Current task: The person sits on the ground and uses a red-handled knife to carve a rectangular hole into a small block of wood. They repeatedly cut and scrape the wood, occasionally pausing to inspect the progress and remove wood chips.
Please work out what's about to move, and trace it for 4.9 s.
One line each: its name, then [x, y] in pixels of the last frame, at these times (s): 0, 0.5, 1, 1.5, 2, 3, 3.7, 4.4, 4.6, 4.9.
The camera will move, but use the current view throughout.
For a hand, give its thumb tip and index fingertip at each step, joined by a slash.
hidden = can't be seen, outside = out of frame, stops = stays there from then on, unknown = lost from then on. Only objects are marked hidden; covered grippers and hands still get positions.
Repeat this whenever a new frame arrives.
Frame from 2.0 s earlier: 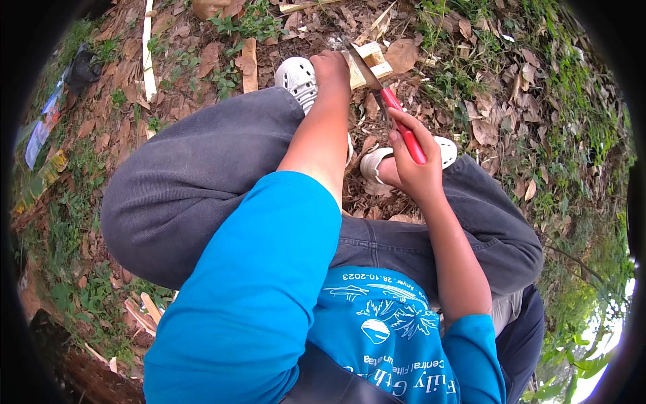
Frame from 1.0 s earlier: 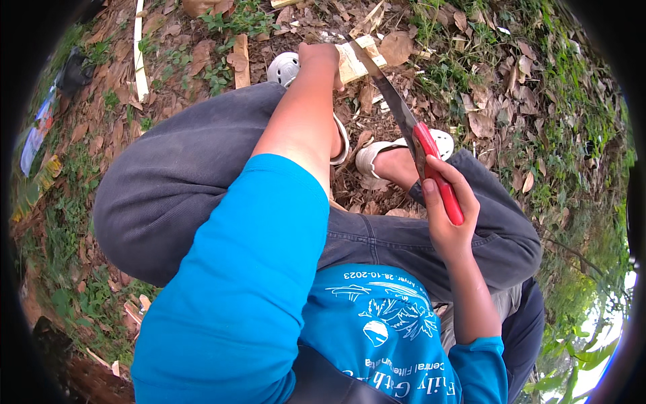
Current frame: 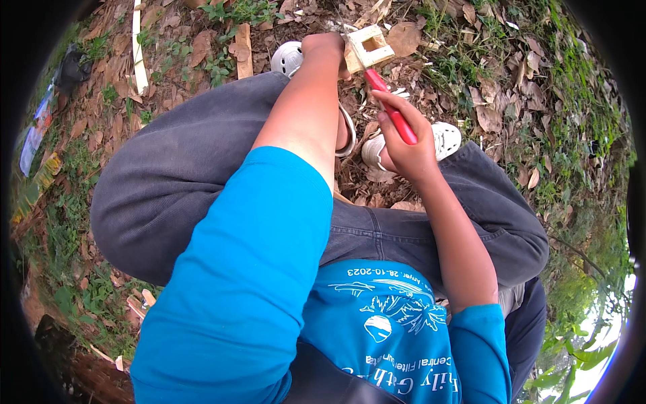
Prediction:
left hand: [343, 79]/[330, 53] [347, 76]/[328, 43] [346, 76]/[323, 36] [342, 70]/[321, 42] [339, 67]/[324, 44] [320, 44]/[312, 32] [326, 66]/[320, 46] [327, 59]/[324, 48] [327, 62]/[324, 50] [327, 51]/[324, 44]
right hand: [382, 126]/[377, 104] [418, 180]/[415, 158] [385, 110]/[385, 89] [406, 159]/[404, 134] [378, 106]/[377, 84] [383, 104]/[377, 80] [389, 103]/[385, 78] [391, 100]/[389, 73] [400, 115]/[399, 89] [382, 112]/[379, 82]

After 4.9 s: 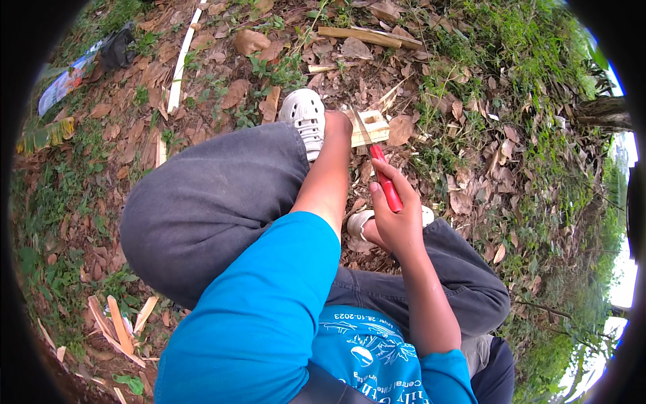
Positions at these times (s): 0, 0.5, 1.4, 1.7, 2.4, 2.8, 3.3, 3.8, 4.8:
left hand: [337, 130]/[336, 123] [339, 134]/[340, 127] [341, 148]/[338, 129] [344, 136]/[334, 123] [350, 160]/[337, 122] [349, 159]/[338, 124] [347, 159]/[334, 119] [345, 158]/[330, 117] [345, 153]/[336, 112]
right hand: [376, 188]/[378, 165] [377, 172]/[377, 150] [398, 207]/[402, 186] [405, 223]/[406, 201] [385, 214]/[387, 192] [388, 218]/[393, 198] [381, 210]/[386, 186] [375, 216]/[379, 190] [396, 211]/[401, 189]

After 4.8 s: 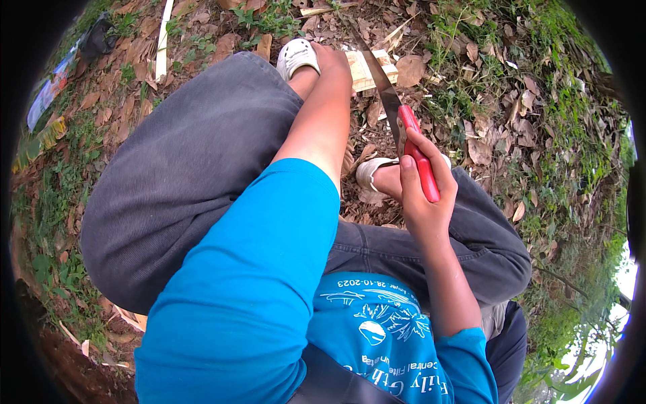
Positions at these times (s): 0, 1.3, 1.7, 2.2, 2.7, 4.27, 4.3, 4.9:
right hand: [408, 156]/[414, 130] [415, 170]/[418, 145] [402, 159]/[402, 134] [403, 145]/[403, 122] [386, 127]/[387, 106] [403, 154]/[403, 133] [394, 139]/[393, 118] [385, 132]/[383, 110]

